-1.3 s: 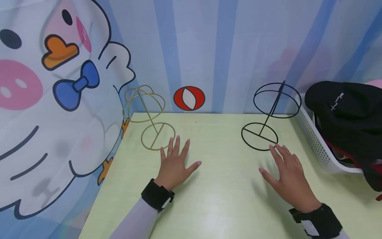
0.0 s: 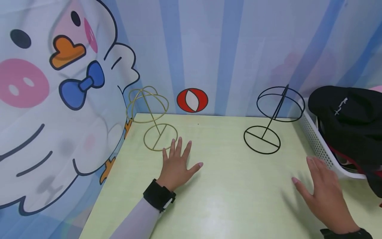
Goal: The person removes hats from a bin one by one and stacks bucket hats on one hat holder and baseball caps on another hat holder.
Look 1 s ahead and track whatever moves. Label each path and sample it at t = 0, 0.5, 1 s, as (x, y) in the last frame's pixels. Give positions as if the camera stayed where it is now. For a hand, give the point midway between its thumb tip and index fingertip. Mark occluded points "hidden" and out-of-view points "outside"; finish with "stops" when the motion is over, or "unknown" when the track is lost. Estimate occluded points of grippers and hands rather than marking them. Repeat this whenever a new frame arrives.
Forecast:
right hand: (292, 164) (308, 169) (323, 171)

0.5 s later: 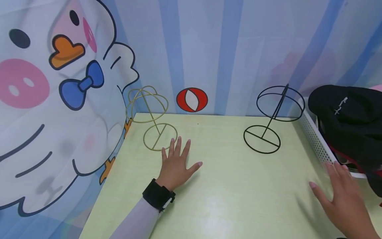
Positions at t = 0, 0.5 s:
right hand: (308, 168) (323, 171)

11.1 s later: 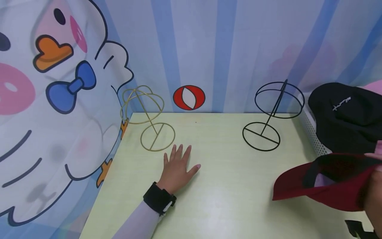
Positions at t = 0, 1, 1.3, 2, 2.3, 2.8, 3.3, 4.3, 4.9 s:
red Colorado baseball cap: (331, 184) (302, 171) (297, 170) (284, 167) (279, 165) (272, 165) (270, 166) (272, 161) (269, 155)
right hand: (352, 164) (324, 145) (320, 144) (302, 141) (295, 140) (284, 139) (276, 142) (281, 136) (281, 135)

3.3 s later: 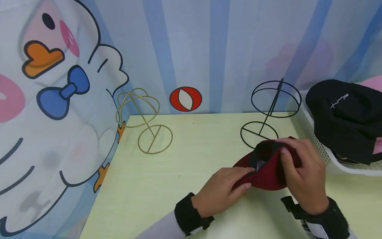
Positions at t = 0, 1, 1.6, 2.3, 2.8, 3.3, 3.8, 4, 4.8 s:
red Colorado baseball cap: (267, 167) (269, 162) (266, 155) (243, 142) (233, 139) (227, 139) (225, 140) (223, 139) (218, 138)
left hand: (248, 173) (239, 166) (236, 162) (221, 148) (212, 142) (205, 137) (201, 135) (199, 135) (196, 135)
right hand: (273, 142) (278, 136) (278, 135) (277, 135) (272, 136) (264, 137) (246, 146) (239, 151) (234, 154)

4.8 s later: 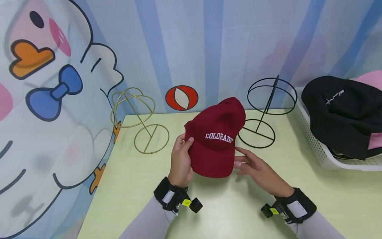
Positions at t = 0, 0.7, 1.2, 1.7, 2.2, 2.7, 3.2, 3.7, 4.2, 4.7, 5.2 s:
red Colorado baseball cap: (215, 137) (213, 135) (214, 132) (215, 129) (217, 125) (217, 117) (219, 109) (216, 102) (208, 96) (202, 87) (193, 83)
left hand: (193, 134) (192, 135) (193, 134) (194, 134) (197, 132) (198, 128) (200, 122) (197, 117) (189, 109) (184, 103) (176, 100)
right hand: (231, 153) (233, 151) (236, 148) (239, 144) (243, 141) (246, 131) (249, 125) (246, 120) (238, 115) (232, 108) (224, 104)

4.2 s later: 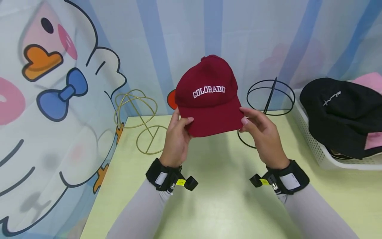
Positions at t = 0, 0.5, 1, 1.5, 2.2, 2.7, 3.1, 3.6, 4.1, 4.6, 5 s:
red Colorado baseball cap: (209, 97) (202, 89) (194, 85) (186, 80) (166, 69) (149, 62) (139, 59) (128, 59) (125, 70) (125, 82) (126, 86)
left hand: (190, 110) (185, 104) (177, 101) (169, 96) (151, 89) (136, 84) (128, 82) (118, 84) (116, 92) (113, 101) (114, 104)
right hand: (238, 115) (232, 109) (225, 105) (216, 100) (199, 89) (185, 82) (175, 77) (164, 78) (160, 87) (156, 98) (155, 102)

